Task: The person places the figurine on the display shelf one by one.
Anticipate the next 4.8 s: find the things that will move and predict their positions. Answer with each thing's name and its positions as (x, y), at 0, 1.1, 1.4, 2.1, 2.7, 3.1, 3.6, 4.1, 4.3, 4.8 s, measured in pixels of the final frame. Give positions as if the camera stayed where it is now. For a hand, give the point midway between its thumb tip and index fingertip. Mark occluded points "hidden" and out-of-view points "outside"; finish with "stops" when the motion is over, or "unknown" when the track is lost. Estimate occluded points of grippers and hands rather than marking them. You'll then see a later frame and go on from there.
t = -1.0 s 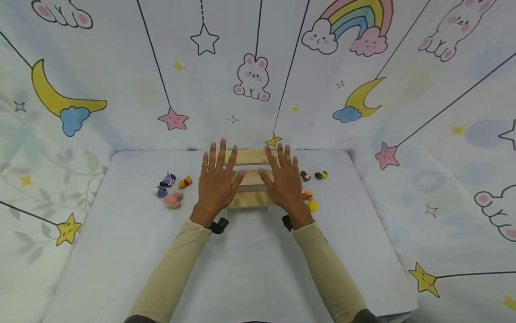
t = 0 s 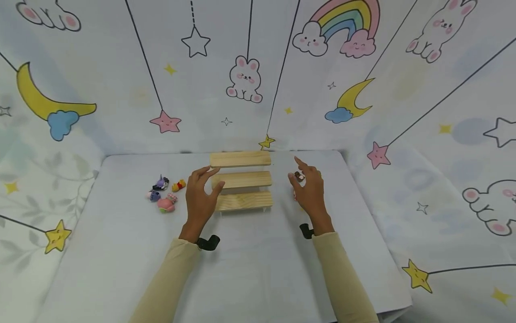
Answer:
yellow and green figurine: (314, 176) (314, 176) (314, 176) (314, 176) (314, 177) (314, 177) (305, 163) (287, 156) (280, 154) (259, 152)
right hand: (293, 165) (316, 173) (318, 172) (323, 172) (318, 173) (315, 173) (307, 161) (289, 152) (282, 151) (260, 150)

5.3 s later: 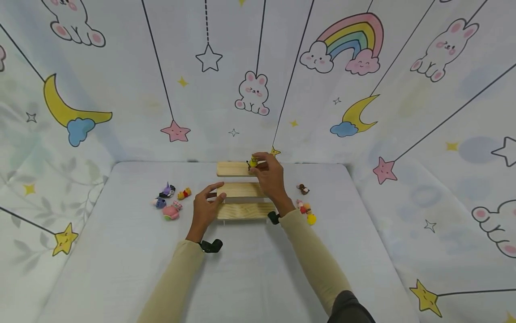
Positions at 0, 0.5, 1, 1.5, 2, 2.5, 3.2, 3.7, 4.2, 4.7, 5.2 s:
right hand: (252, 162) (248, 161) (246, 161) (246, 162) (246, 162) (246, 163) (246, 163) (248, 162) (260, 161) (285, 160) (302, 166)

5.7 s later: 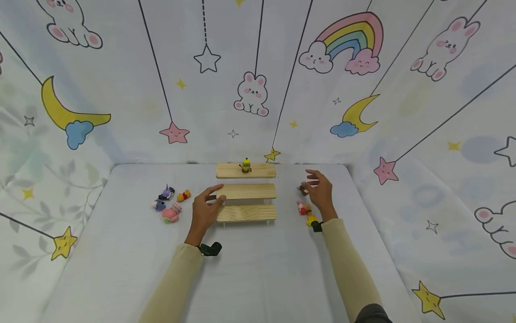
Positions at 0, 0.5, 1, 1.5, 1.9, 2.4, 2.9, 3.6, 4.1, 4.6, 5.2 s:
brown animal figurine: (303, 189) (303, 189) (303, 190) (303, 190) (300, 179) (291, 167) (282, 163) (269, 165) stops
right hand: (306, 177) (307, 183) (305, 188) (305, 189) (302, 177) (294, 166) (284, 162) (271, 164) (269, 166) (269, 164) (281, 162)

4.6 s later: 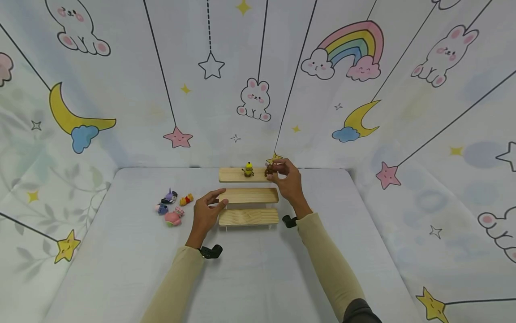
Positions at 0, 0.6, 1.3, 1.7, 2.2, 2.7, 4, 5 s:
pink piglet figurine: (304, 213) (304, 213) (304, 213) (304, 213) (304, 213) (302, 211) (299, 196) (277, 190)
right hand: (271, 168) (283, 166) (304, 179) (309, 189) (305, 201) (302, 207) (299, 195) (277, 189)

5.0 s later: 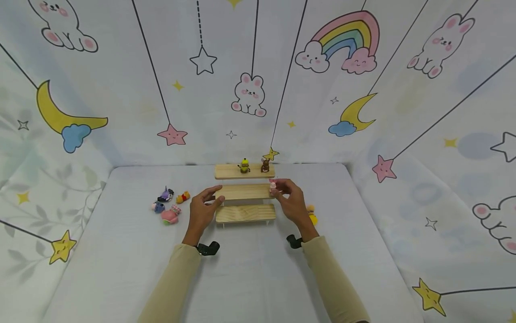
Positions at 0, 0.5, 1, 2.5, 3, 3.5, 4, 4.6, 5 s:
right hand: (273, 186) (270, 187) (270, 188) (291, 188) (306, 193) (315, 201) (312, 205) stops

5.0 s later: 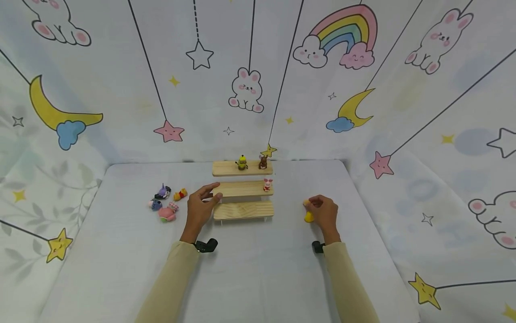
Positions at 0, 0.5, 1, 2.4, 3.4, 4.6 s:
small tan figurine: (307, 204) (308, 202) (309, 198) (291, 180) (257, 179) (244, 187)
right hand: (311, 203) (311, 202) (310, 198) (292, 178) (258, 178) (244, 185)

